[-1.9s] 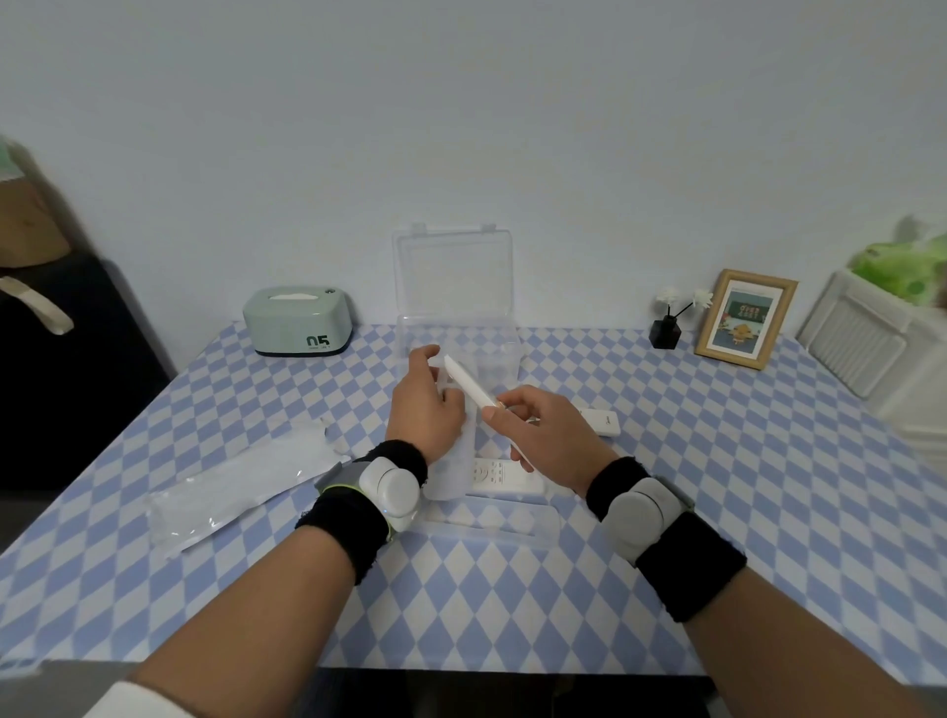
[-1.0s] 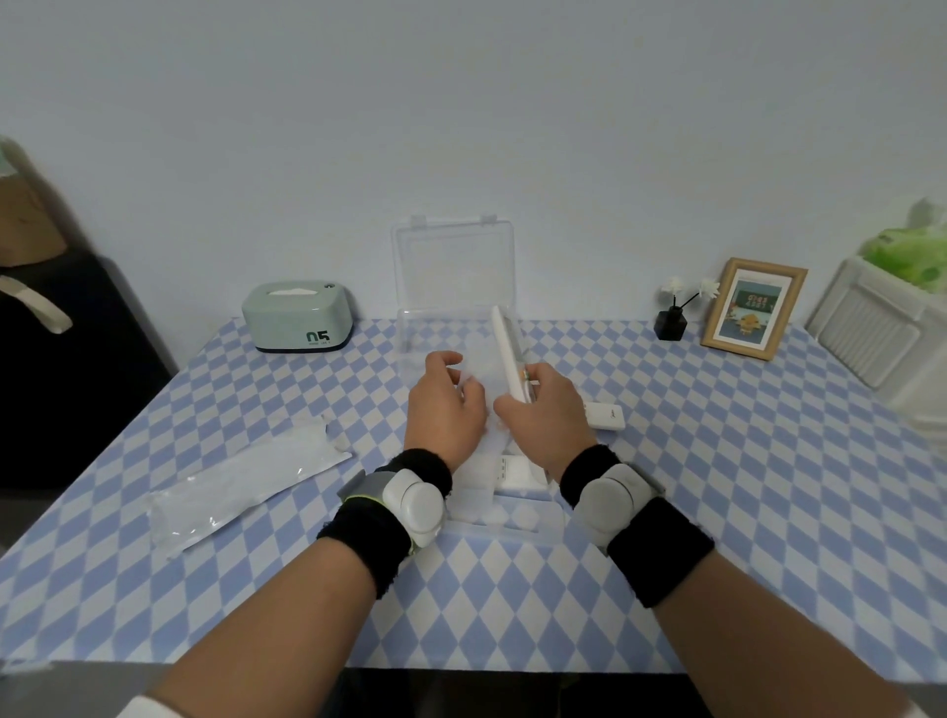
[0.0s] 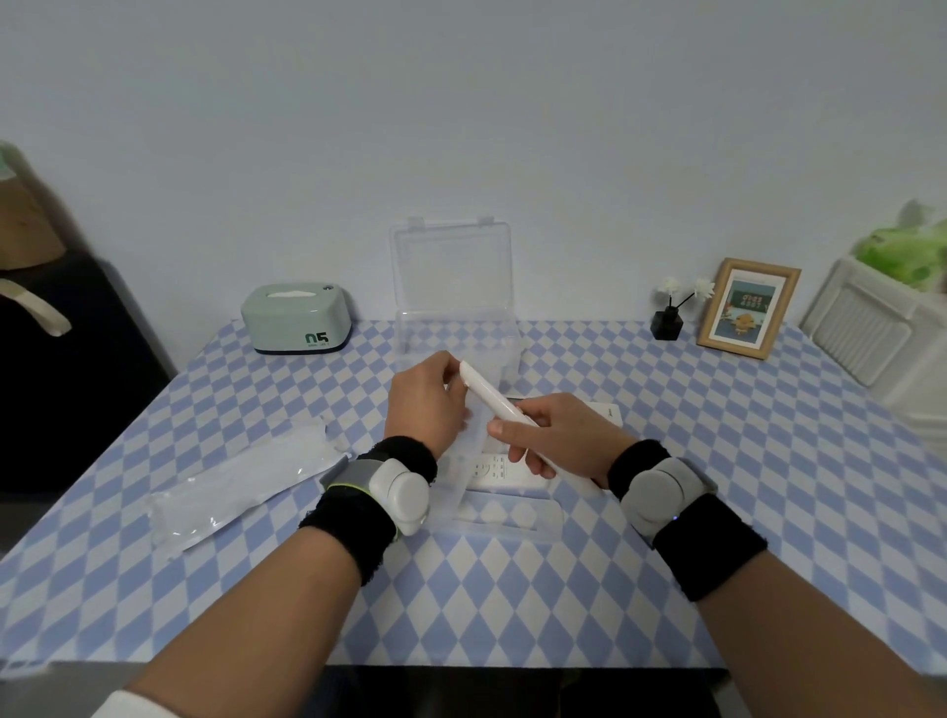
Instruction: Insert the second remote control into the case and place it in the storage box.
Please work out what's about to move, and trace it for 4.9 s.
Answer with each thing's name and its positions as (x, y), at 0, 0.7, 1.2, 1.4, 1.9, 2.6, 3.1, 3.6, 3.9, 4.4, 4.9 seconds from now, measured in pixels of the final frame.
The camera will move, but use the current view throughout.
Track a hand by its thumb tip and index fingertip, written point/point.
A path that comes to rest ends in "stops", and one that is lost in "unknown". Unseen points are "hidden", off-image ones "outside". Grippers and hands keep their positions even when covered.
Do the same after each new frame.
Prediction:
white remote control: (521, 425) (533, 422) (537, 422) (541, 425) (535, 411) (489, 398) (498, 394) (483, 403) (477, 399) (488, 388) (453, 360)
translucent remote control case: (463, 449) (468, 428) (476, 424) (473, 430) (483, 413) (470, 419) (479, 409) (474, 403) (472, 396) (485, 388) (453, 360)
left hand: (454, 375)/(462, 381) (459, 374)/(467, 347) (462, 376)/(470, 348) (463, 374)/(468, 347) (460, 372)/(458, 332) (466, 367)/(464, 358) (470, 374)/(447, 398) (446, 309)/(469, 325) (418, 317)/(456, 323) (450, 331)/(493, 358) (435, 339)/(473, 353)
right hand: (490, 422)/(503, 440) (502, 439)/(511, 423) (506, 436)/(509, 431) (511, 440)/(521, 437) (492, 419)/(525, 400) (462, 404)/(479, 375) (473, 403)/(502, 369) (462, 427)/(492, 371) (452, 422)/(485, 370) (460, 401)/(486, 360) (447, 446)/(469, 396)

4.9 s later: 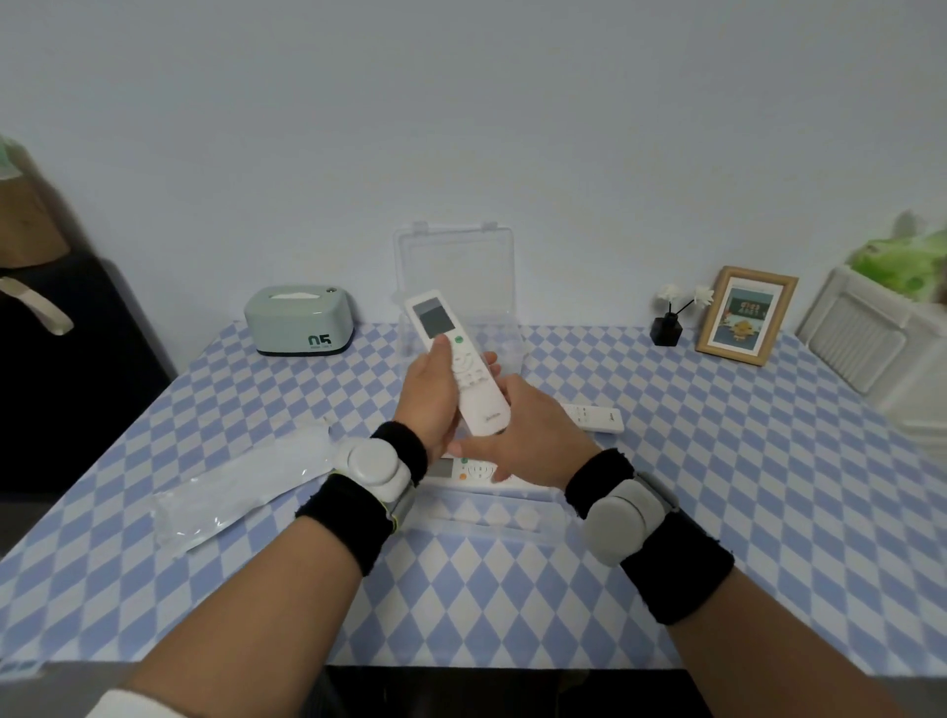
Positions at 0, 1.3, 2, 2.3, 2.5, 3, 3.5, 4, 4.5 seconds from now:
white remote control: (460, 363) (413, 391) (402, 390) (404, 379) (409, 380) (428, 380) (440, 384) (450, 381) (445, 400)
translucent remote control case: (460, 363) (414, 390) (403, 390) (404, 379) (410, 380) (430, 380) (441, 384) (452, 381) (447, 401)
left hand: (442, 342)/(478, 356) (440, 381)/(413, 369) (400, 354)/(406, 362) (400, 349)/(401, 353) (403, 351)/(411, 357) (399, 335)/(440, 350) (403, 341)/(459, 353) (398, 339)/(461, 350) (396, 323)/(436, 336)
right hand: (455, 448)/(475, 399) (441, 460)/(429, 441) (459, 422)/(469, 463) (439, 429)/(448, 485) (447, 422)/(439, 465) (467, 390)/(489, 407) (476, 379)/(485, 393) (451, 419)/(467, 414) (446, 462)/(468, 434)

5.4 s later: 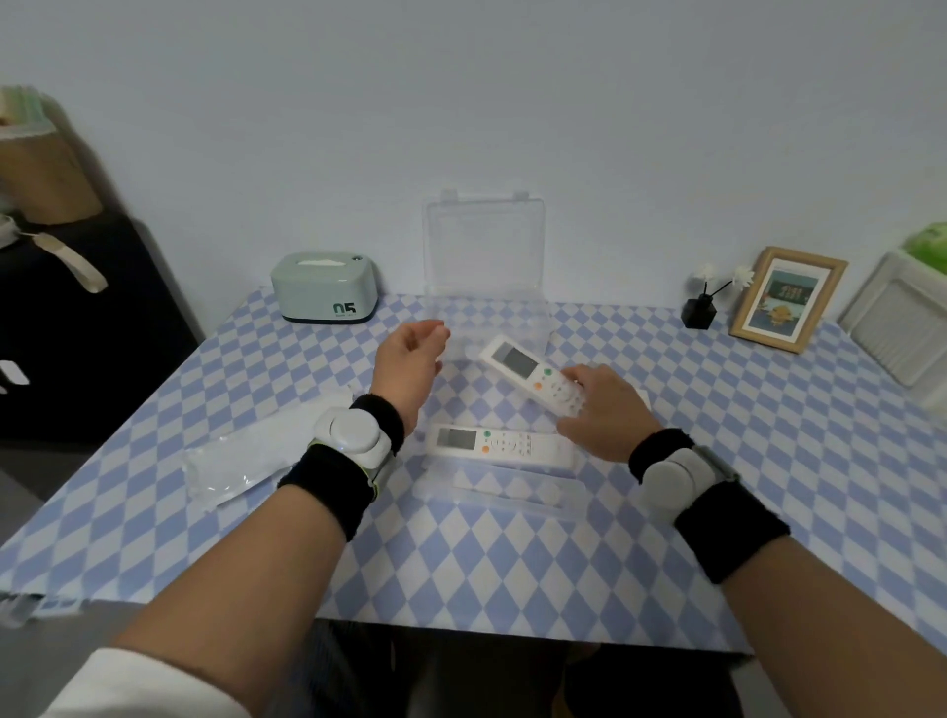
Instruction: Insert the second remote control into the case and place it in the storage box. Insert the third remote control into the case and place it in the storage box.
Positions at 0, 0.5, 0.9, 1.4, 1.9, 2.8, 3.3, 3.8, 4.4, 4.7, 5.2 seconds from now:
white remote control: (552, 388) (510, 408) (509, 412) (513, 416) (513, 416) (513, 416) (513, 416) (513, 416) hidden hidden hidden
white remote control: (642, 397) (642, 397) (642, 397) (642, 397) (642, 397) (642, 397) (582, 384) (585, 375) (538, 421) (529, 416) (515, 413)
translucent remote control case: (552, 388) (510, 409) (509, 414) (517, 416) (517, 416) (517, 416) (517, 416) (517, 416) hidden hidden hidden
translucent remote control case: (503, 490) (503, 490) (503, 490) (503, 490) (512, 445) (522, 419) (497, 413) (488, 412) (492, 429) (497, 426) (496, 417)
left hand: (441, 332)/(441, 326) (451, 378)/(453, 378) (457, 388)/(462, 392) (467, 390)/(471, 394) (483, 347)/(443, 352) (516, 364)/(493, 333) (487, 374)/(481, 350) (482, 385)/(469, 352) (474, 380)/(458, 350) (468, 385)/(458, 350) (470, 368)/(465, 337)
right hand: (560, 421)/(561, 376) (520, 429)/(516, 387) (512, 413)/(515, 403) (513, 483)/(514, 471) (521, 399)/(526, 406) (530, 361)/(525, 392) (591, 405)/(586, 374) (571, 386)/(582, 367) (526, 428)/(524, 404) (509, 422)/(524, 385) (493, 410)/(509, 387)

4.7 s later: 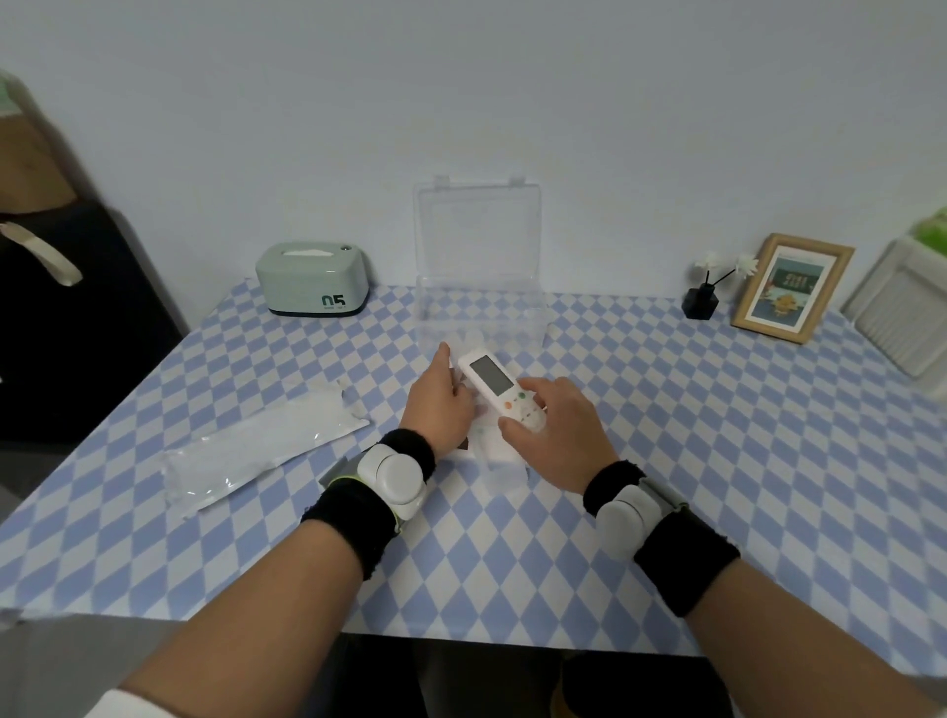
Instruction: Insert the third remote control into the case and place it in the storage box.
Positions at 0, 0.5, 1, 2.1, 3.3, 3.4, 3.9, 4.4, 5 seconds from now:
white remote control: (527, 416) (511, 415) (520, 398) (504, 399) (505, 373) (510, 367) (474, 354) (440, 357) (426, 364)
translucent remote control case: (493, 426) (489, 418) (495, 412) (482, 398) (498, 378) (500, 373) (474, 354) (437, 354) (424, 362)
left hand: (462, 380)/(451, 343) (464, 362)/(459, 330) (474, 374)/(472, 383) (490, 409)/(509, 384) (478, 399)/(473, 397) (488, 398)/(477, 397) (473, 324)/(482, 335) (427, 321)/(427, 323) (420, 331)/(422, 329)
right hand: (505, 419)/(520, 380) (489, 407)/(505, 382) (494, 403)/(529, 367) (486, 418)/(519, 398) (484, 379)/(522, 369) (491, 374)/(529, 367) (457, 392)/(503, 369) (477, 416)/(493, 431) (435, 443)/(444, 455)

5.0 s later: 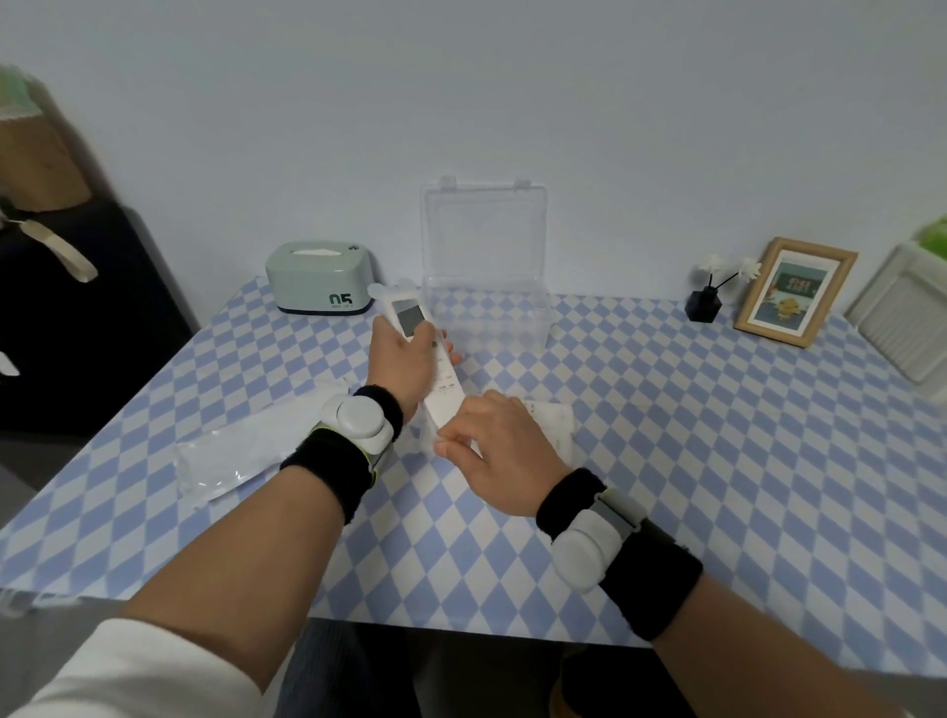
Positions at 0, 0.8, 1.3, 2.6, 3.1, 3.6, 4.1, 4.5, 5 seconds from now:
white remote control: (431, 363) (436, 376) (429, 379) (447, 371) (447, 371) (448, 375) (451, 382) (462, 386) (443, 376)
translucent remote control case: (429, 361) (436, 376) (429, 379) (447, 371) (447, 371) (448, 375) (451, 382) (462, 386) (443, 376)
left hand: (425, 331)/(427, 329) (440, 351)/(452, 358) (424, 340)/(432, 342) (398, 311)/(443, 336) (388, 314)/(438, 339) (408, 304)/(452, 310) (392, 271)/(425, 284) (440, 300)/(467, 307) (378, 288)/(431, 303)
right hand: (439, 440)/(447, 451) (455, 460)/(471, 461) (494, 355)/(507, 358) (452, 407)/(465, 414) (457, 412)/(457, 402) (455, 411)/(463, 398) (460, 427)/(444, 406) (458, 421)/(449, 412) (497, 405)/(509, 450)

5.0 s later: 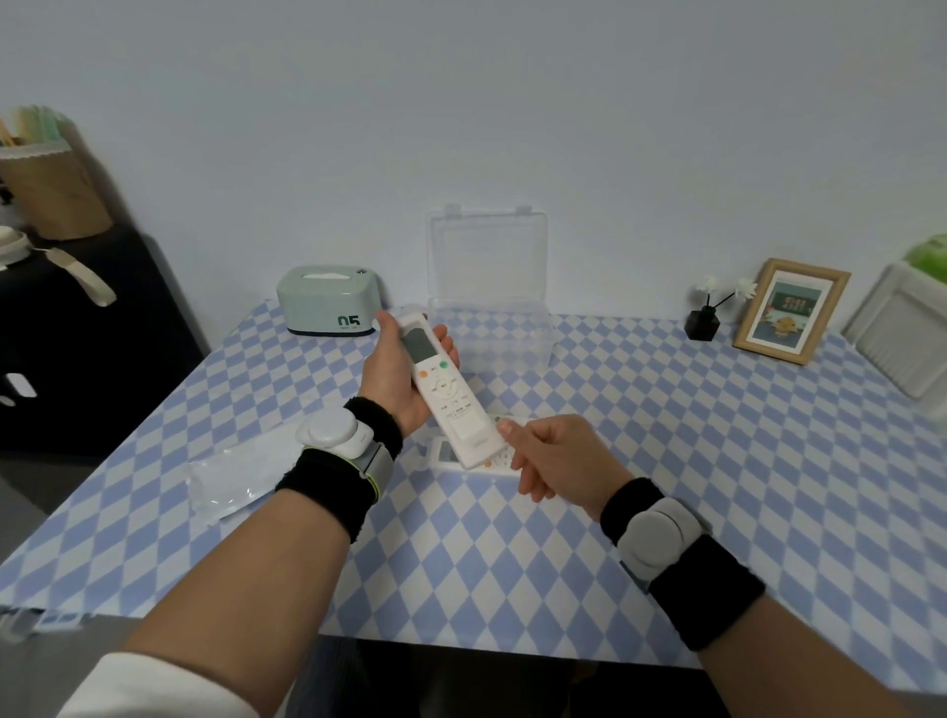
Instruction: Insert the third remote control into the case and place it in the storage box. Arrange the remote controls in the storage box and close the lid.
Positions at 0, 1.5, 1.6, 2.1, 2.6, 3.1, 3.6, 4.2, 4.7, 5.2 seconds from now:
white remote control: (450, 394) (503, 400) (510, 400) (510, 419) (538, 394) (533, 341) (494, 362) stops
translucent remote control case: (450, 394) (503, 400) (510, 400) (510, 419) (538, 394) (533, 341) (494, 362) stops
clear plastic storage box with hinged lid: (490, 306) (490, 306) (490, 306) (490, 306) (491, 305) (500, 318) stops
left hand: (387, 310)/(437, 324) (422, 343)/(429, 342) (408, 340)/(409, 341) (441, 354)/(441, 340) (445, 353)/(449, 351) (468, 383)/(455, 381) (476, 372)/(438, 324) (474, 380)/(453, 346) (493, 472)/(479, 449) (490, 488)/(480, 448)
right hand: (502, 422)/(514, 466) (501, 425)/(506, 388) (519, 423)/(518, 386) (515, 437)/(504, 404) (531, 415)/(522, 390) (528, 361)/(529, 331) (496, 379)/(494, 361) (477, 391)/(488, 385) (525, 437)/(521, 412) (538, 443)/(530, 415)

